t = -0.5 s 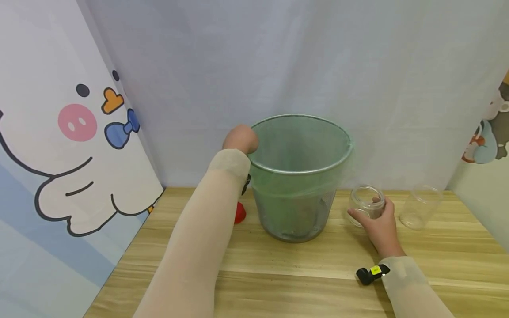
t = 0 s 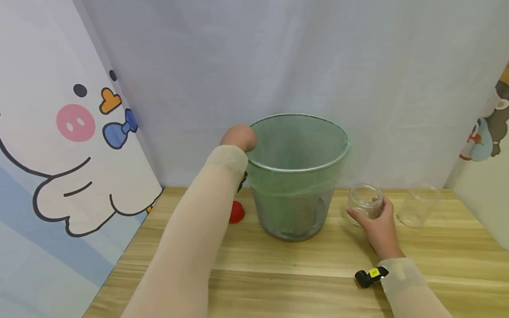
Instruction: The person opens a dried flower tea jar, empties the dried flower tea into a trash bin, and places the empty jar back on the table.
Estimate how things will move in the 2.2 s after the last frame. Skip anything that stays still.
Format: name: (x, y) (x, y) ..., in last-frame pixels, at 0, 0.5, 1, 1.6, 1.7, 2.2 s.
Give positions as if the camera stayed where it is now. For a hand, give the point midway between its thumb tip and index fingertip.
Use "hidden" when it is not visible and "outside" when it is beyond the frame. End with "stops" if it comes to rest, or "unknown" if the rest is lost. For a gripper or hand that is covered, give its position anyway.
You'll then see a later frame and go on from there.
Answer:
left hand: (247, 144) (245, 140) (242, 136) (232, 139) (228, 140) unknown

